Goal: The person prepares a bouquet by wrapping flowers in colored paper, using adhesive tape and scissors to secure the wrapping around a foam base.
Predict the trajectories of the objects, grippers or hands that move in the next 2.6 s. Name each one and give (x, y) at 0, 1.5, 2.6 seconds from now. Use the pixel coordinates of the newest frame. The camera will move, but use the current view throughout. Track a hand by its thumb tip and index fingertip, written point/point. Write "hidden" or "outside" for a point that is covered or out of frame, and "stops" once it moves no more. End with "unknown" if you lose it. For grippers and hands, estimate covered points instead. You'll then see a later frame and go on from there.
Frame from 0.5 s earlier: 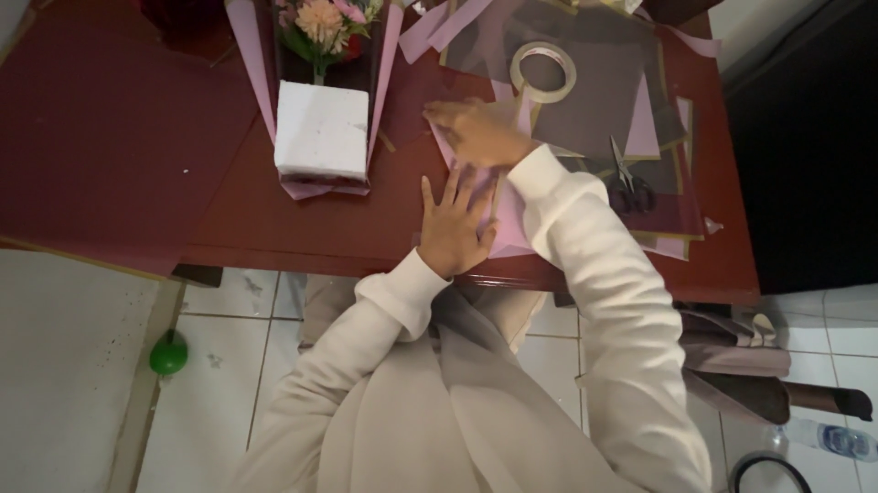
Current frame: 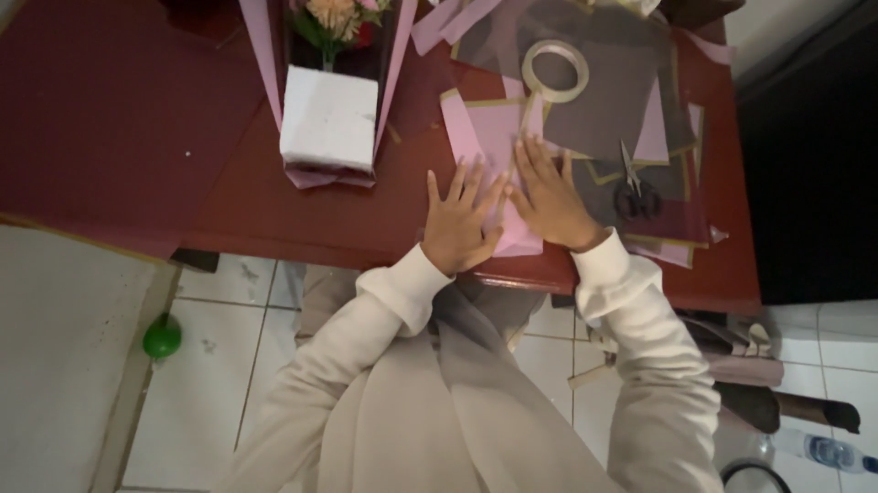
left hand: (499, 231)/(506, 177) (503, 230)/(514, 189) (510, 216)/(490, 201)
right hand: (504, 192)/(516, 146) (545, 234)/(519, 214) (542, 210)/(540, 204)

